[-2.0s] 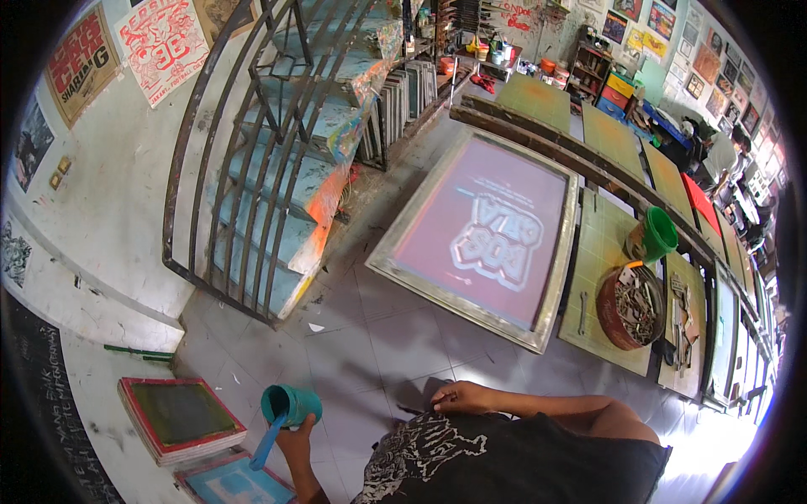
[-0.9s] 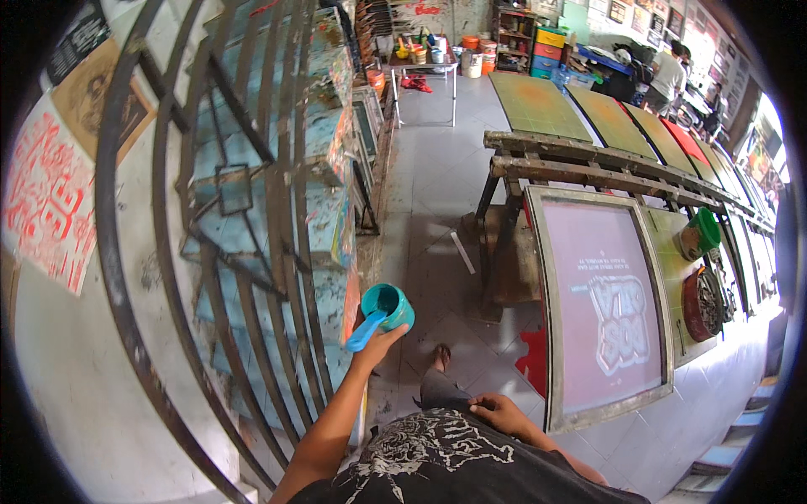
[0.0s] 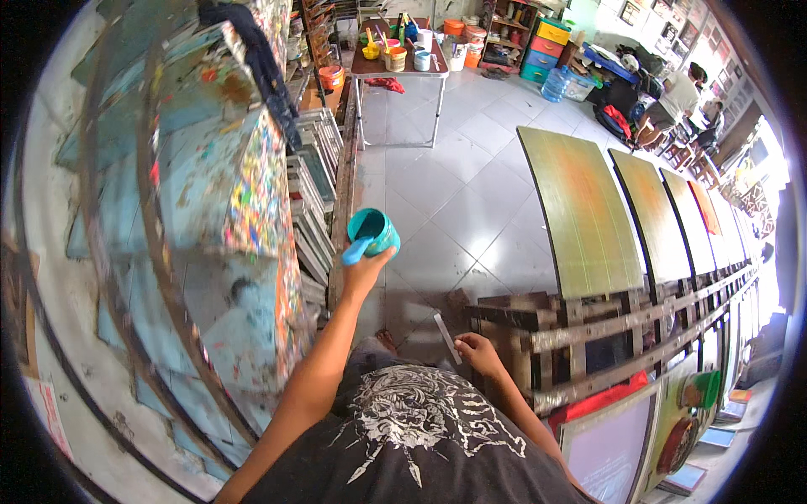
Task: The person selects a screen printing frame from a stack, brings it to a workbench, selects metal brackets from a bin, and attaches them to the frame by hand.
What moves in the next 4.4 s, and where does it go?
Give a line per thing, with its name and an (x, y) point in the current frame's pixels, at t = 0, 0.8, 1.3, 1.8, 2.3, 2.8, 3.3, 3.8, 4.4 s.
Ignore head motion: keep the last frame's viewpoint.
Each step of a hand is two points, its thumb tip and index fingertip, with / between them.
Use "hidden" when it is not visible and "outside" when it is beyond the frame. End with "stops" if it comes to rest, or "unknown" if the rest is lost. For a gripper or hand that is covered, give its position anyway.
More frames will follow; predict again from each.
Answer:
teal cup with blue scoop: (372, 233) (357, 75) (361, 68) (365, 67) (365, 67) hidden hidden hidden hidden
left hand: (392, 249)/(375, 234) (367, 81)/(356, 79) (368, 73)/(357, 68) (366, 84)/(349, 79) (430, 137)/(430, 136) (523, 172)/(521, 168) (532, 349)/(537, 350) (469, 458)/(471, 456) outside
right hand: (455, 344)/(454, 343) (474, 125)/(473, 130) (485, 155)/(481, 158) (464, 147)/(461, 153) (457, 191)/(458, 202) (440, 254)/(435, 261) (379, 330)/(377, 327) (362, 385)/(362, 379) outside

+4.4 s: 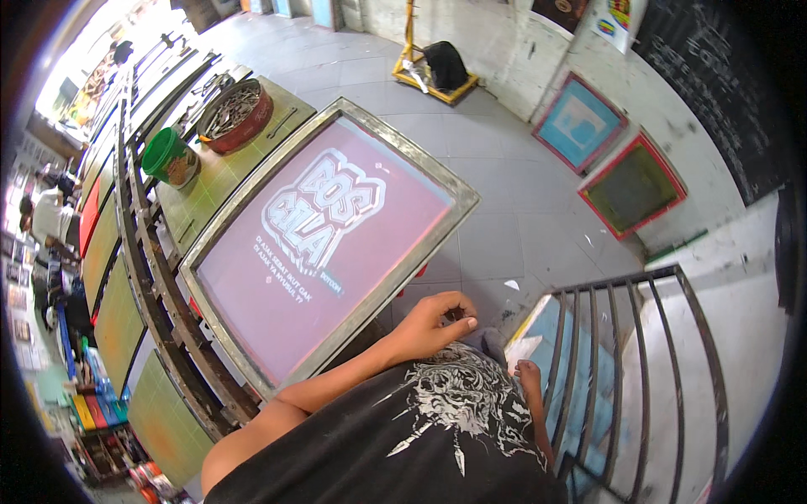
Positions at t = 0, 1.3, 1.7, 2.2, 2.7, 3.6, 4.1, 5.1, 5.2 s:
small metal bracket with bolt: hidden hidden (225, 120) (225, 120) (225, 120) (226, 122) (278, 116) (466, 125) (481, 143)
left hand: (472, 323)/(470, 316) (433, 50)/(426, 54) (402, 67)/(397, 72) (371, 83)/(369, 92) (343, 88)/(342, 97) (307, 83)/(305, 91) (327, 78)/(327, 86) (465, 148)/(461, 145) (480, 168)/(472, 168)
right hand: (518, 361)/(516, 363) (462, 93)/(462, 96) (340, 61)/(337, 65) (242, 101)/(236, 105) (244, 114)/(238, 118) (236, 123)/(231, 128) (235, 127)/(234, 128) (456, 136)/(462, 138) (468, 154)/(474, 156)

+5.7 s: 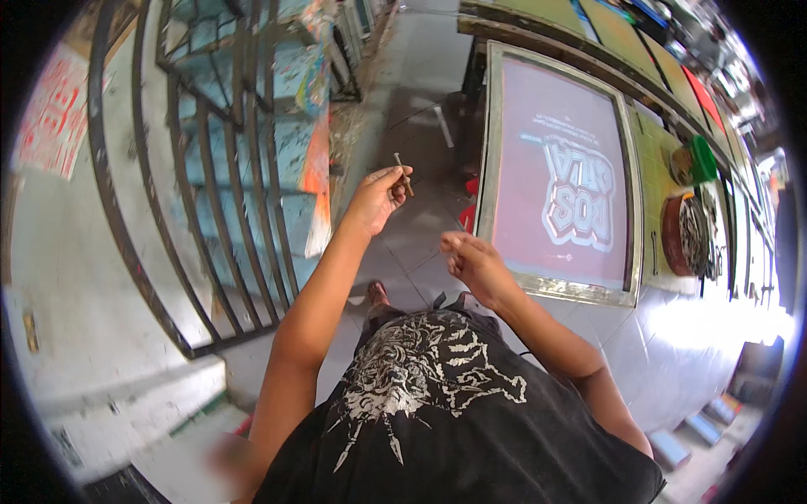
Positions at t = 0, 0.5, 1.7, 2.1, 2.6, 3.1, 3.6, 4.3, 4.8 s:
small metal bracket with bolt: (403, 179) (446, 68) (490, 56) (491, 56) (491, 58) (483, 42) (475, 38) (473, 44) (468, 45)
left hand: (398, 170)/(407, 171) (448, 61)/(453, 66) (493, 55)/(496, 58) (494, 54)/(498, 59) (495, 55)/(500, 60) (484, 46)/(489, 50) (480, 45)/(485, 50) (477, 51)/(476, 53) (473, 53)/(471, 54)
right hand: (456, 240)/(444, 239) (452, 255)/(446, 250) (466, 146)/(460, 149) (466, 145)/(460, 148) (467, 134)/(461, 137) (497, 42)/(488, 52) (481, 51)/(473, 57) (478, 59)/(476, 63) (474, 61)/(473, 66)

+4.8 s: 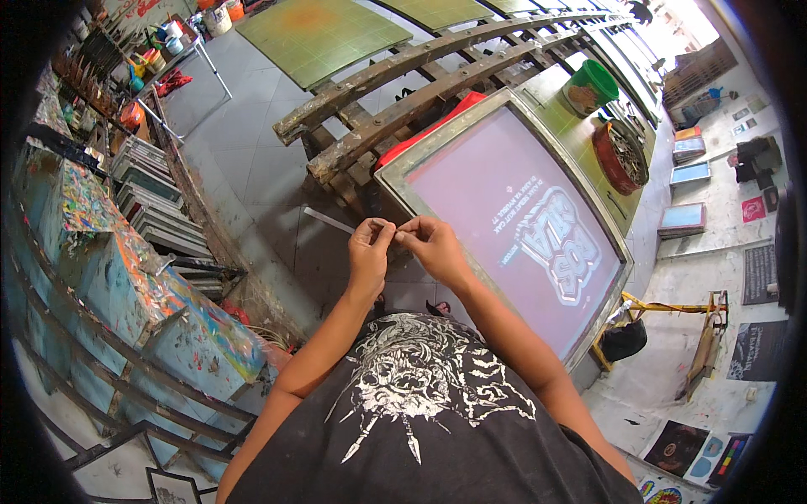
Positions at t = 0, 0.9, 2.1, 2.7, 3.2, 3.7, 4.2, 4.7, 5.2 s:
small metal bracket with bolt: (388, 231) (401, 240) (399, 275) (415, 265) (415, 261) (413, 258) (407, 256) (403, 254) (387, 224)
left hand: (390, 223)/(390, 228) (397, 233)/(402, 246) (404, 270)/(399, 278) (408, 254)/(404, 270) (414, 255)/(409, 271) (409, 251)/(403, 273) (404, 248)/(395, 270) (400, 246)/(393, 264) (379, 212)/(381, 216)
right hand: (400, 233)/(401, 236) (408, 241)/(407, 236) (419, 274)/(421, 267) (432, 269)/(433, 260) (435, 267)/(434, 255) (428, 265)/(429, 242) (426, 254)/(425, 245) (423, 253)/(424, 247) (401, 236)/(407, 227)

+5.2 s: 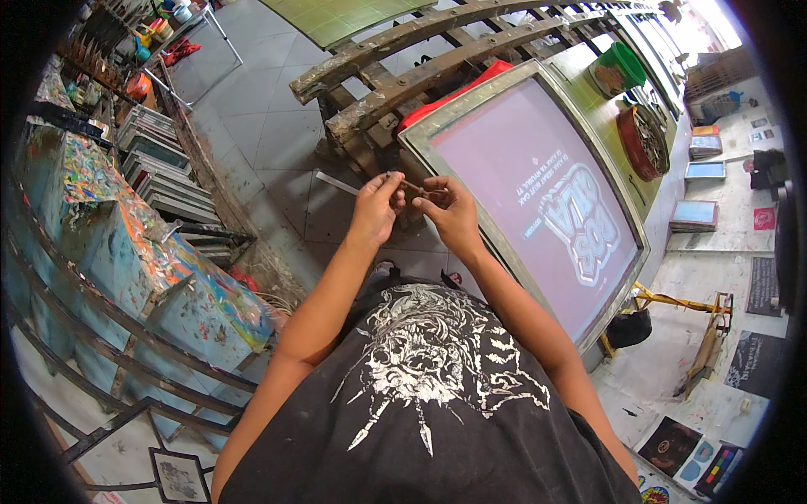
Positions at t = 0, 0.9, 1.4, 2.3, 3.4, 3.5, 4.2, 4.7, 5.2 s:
small metal bracket with bolt: (406, 186) (388, 132) (390, 132) stops
left hand: (397, 174)/(399, 178) (381, 118)/(387, 120) stops
right hand: (420, 199)/(427, 191) (431, 228)/(433, 220) (430, 227)/(430, 218) (438, 229)/(438, 222) (435, 221)/(433, 216) (437, 218)/(436, 214) (397, 136)/(407, 134) (395, 122)/(405, 121) (470, 146)/(469, 139)

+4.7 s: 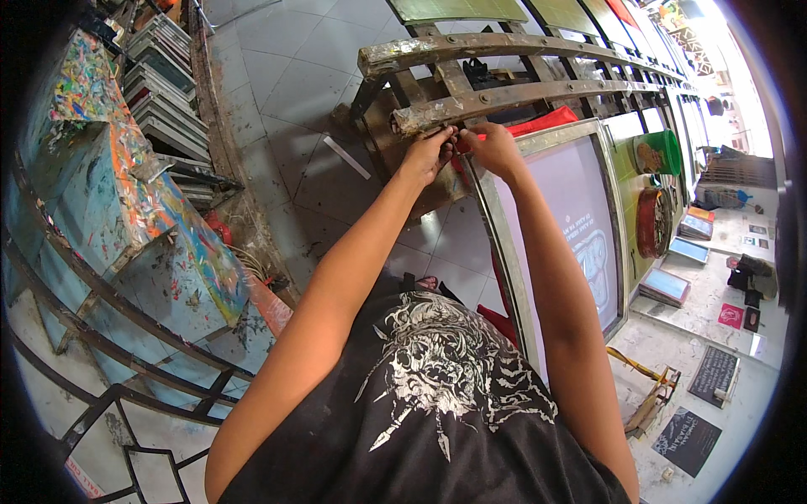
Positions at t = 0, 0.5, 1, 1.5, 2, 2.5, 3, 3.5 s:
screen printing frame with pink mesh: (565, 239) (565, 239) (565, 239) (565, 239) (565, 239) (553, 250) (570, 250) (648, 258)
small metal bracket with bolt: (454, 144) (450, 144) (446, 144) (441, 141) (433, 144) (439, 144) (444, 142) (558, 77)
left hand: (448, 128)/(455, 128) (447, 126)/(451, 130) (442, 124)/(446, 126) (440, 122)/(444, 125) (433, 122)/(440, 125) (429, 121)/(436, 121) (433, 117)/(440, 118) (556, 23)/(568, 30)
right hand: (460, 135)/(467, 135) (527, 192)/(525, 182) (543, 268)/(540, 258) (552, 302)/(551, 294) (564, 344)/(565, 338) (564, 368)/(572, 371) (558, 362)/(561, 368) (571, 375)/(573, 380)

